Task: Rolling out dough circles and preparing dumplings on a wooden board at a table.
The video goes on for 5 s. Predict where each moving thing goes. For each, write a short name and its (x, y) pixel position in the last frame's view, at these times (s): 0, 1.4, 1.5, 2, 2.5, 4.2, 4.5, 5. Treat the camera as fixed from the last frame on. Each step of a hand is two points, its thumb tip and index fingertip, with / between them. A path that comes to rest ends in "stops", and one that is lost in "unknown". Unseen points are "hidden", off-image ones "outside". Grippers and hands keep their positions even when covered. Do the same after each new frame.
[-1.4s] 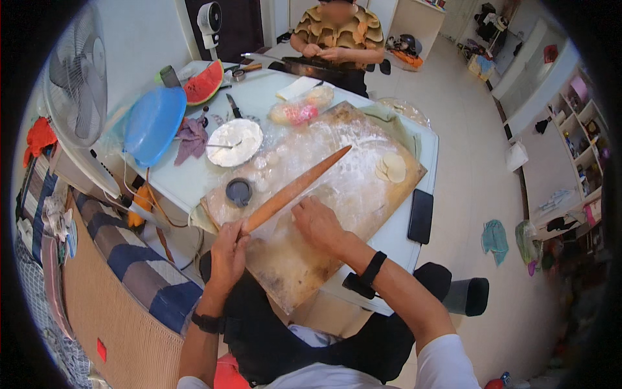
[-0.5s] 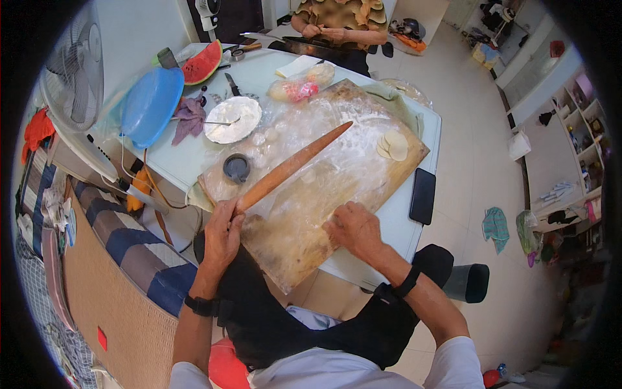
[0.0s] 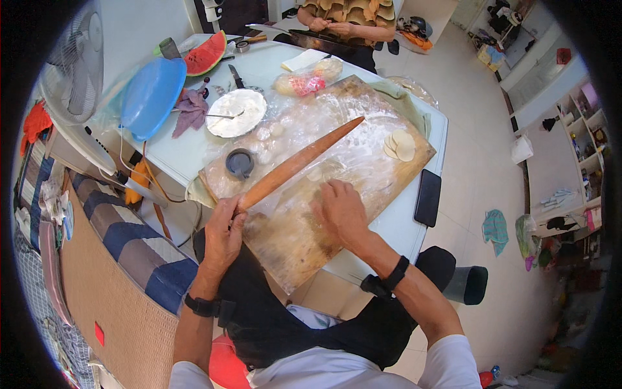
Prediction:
wooden rolling pin: (295, 163) (330, 221) (331, 220) (328, 215) (329, 213) (330, 215) (334, 224) (331, 205)
left hand: (242, 215)/(241, 194) (292, 245)/(295, 230) (292, 244)/(294, 227) (296, 244)/(286, 209) (301, 246)/(289, 207) (299, 251)/(286, 213) (307, 263)/(292, 223) (305, 232)/(286, 194)
right hand: (315, 209)/(324, 192) (364, 221)/(371, 193) (362, 221)/(370, 191) (354, 221)/(370, 185) (356, 217)/(370, 181) (358, 229)/(372, 192) (361, 232)/(374, 193) (358, 215)/(374, 178)

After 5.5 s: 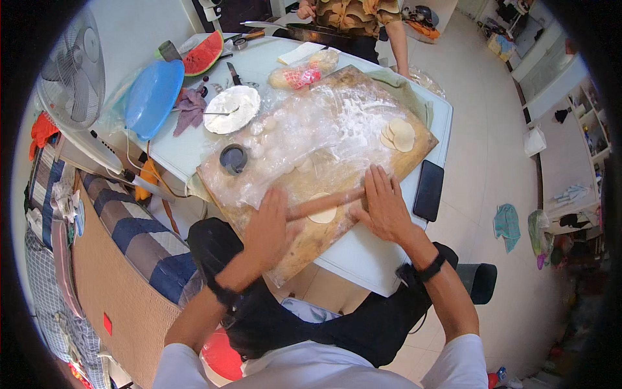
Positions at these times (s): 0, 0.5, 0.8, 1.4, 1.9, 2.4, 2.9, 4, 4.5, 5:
wooden rolling pin: (325, 203) (330, 218) (323, 206) (300, 172) (267, 154) (264, 156) (264, 151) (259, 149) (256, 149) (252, 148)
round piece of dough: (323, 210) (323, 210) (323, 210) (323, 210) (305, 237) (328, 228) (396, 132) stops
round piece of dough: hidden hidden hidden hidden hidden hidden hidden (331, 192) (330, 205) hidden
left hand: (296, 228)/(278, 192) (298, 245)/(284, 207) (294, 232)/(282, 197) (251, 221)/(251, 202) (225, 213)/(221, 193) (224, 215)/(223, 195) (225, 214)/(222, 195) (223, 214)/(219, 196) (221, 215)/(217, 196) (219, 216)/(215, 198)
right hand: (353, 211)/(370, 173) (356, 230)/(372, 189) (354, 214)/(370, 176) (328, 230)/(342, 193) (313, 266)/(309, 232) (337, 227)/(334, 221) (369, 156)/(367, 140) (333, 195)/(339, 188) (326, 212)/(337, 196) (294, 194)/(320, 159)

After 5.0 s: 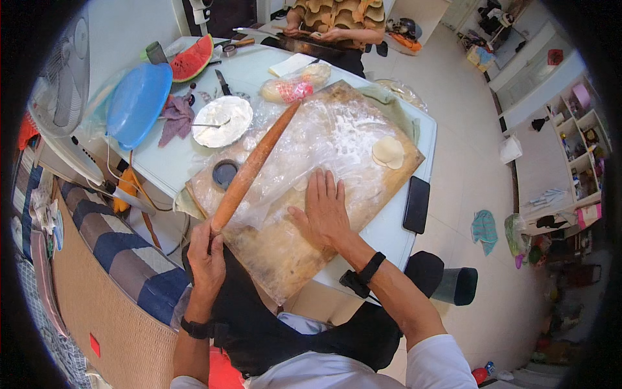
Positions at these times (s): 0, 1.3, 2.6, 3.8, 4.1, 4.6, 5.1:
wooden rolling pin: (253, 165) (322, 226) (321, 224) (322, 230) (318, 217) (322, 229) (324, 234)
left hand: (219, 234)/(214, 215) (282, 250)/(285, 234) (295, 259)/(276, 219) (296, 264)/(278, 226) (292, 248)/(272, 209) (295, 267)/(278, 228) (297, 268)/(281, 230)
right hand: (291, 211)/(316, 176) (353, 234)/(364, 203) (343, 239)/(362, 200) (347, 243)/(364, 204) (344, 224)/(362, 187) (347, 236)/(364, 199) (350, 243)/(365, 205)

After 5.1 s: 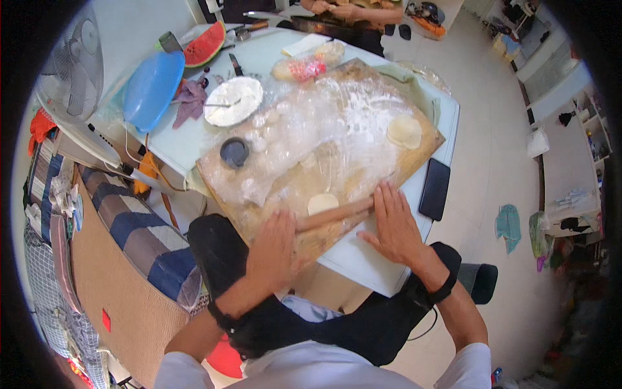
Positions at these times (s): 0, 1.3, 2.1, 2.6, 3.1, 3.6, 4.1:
wooden rolling pin: (333, 215) (332, 218) (264, 147) (254, 145) (252, 141) (249, 144) (255, 144)
round piece of dough: (324, 205) (324, 205) (319, 209) (314, 249) (374, 195) (410, 130) (410, 130)
left hand: (304, 250)/(288, 209) (288, 236)/(294, 213) (227, 212)/(225, 193) (223, 211)/(222, 195) stops
right hand: (361, 227)/(379, 186) (362, 233)/(380, 195) (304, 249)/(316, 210) (326, 262)/(313, 241) (378, 196)/(376, 187) (366, 166)/(366, 148) (346, 147)/(343, 137)

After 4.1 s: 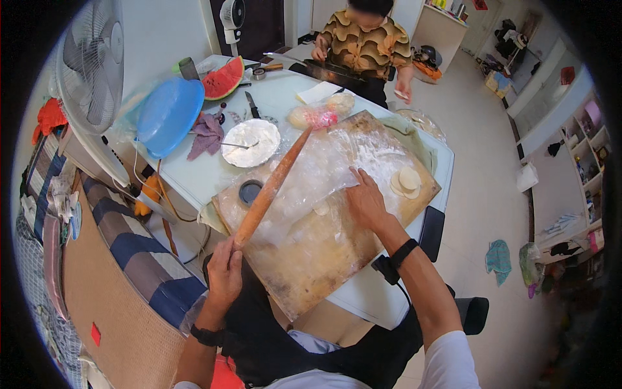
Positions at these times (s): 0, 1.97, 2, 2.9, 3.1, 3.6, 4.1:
wooden rolling pin: (270, 189) (260, 186) (261, 184) (257, 183) (265, 188) (304, 221) (338, 251)
left hand: (237, 252)/(233, 234) (234, 250)/(236, 242) (229, 251)/(231, 242) (228, 247)/(226, 234) (231, 248)/(230, 236) (253, 264)/(257, 248) (298, 271)/(303, 255)
right hand: (348, 194)/(346, 184) (317, 241)/(335, 221) (312, 238)/(332, 214) (302, 247)/(322, 215) (314, 249)/(329, 222) (335, 258)/(337, 245) (385, 260)/(394, 235)

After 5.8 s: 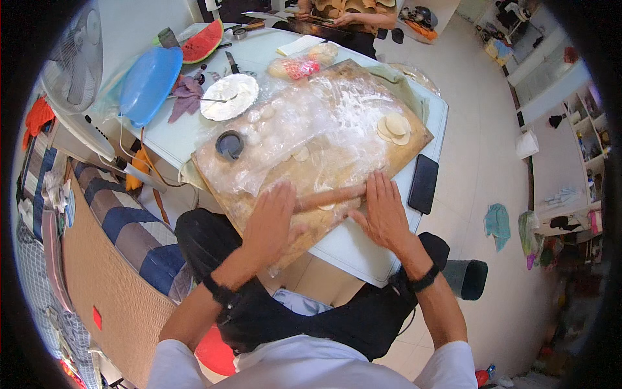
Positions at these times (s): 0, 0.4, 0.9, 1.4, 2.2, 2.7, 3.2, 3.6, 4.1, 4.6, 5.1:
left hand: (301, 225)/(288, 185) (302, 232)/(289, 191) (305, 230)/(290, 189) (303, 208)/(286, 168) stops
right hand: (351, 211)/(373, 175) (352, 217)/(374, 180) (355, 216)/(375, 178) (354, 205)/(374, 166) (353, 206)/(373, 167) (352, 204)/(373, 167) (355, 214)/(377, 177) (351, 202)/(372, 164) (351, 218)/(372, 175) (352, 220)/(372, 178) (347, 198)/(366, 160)

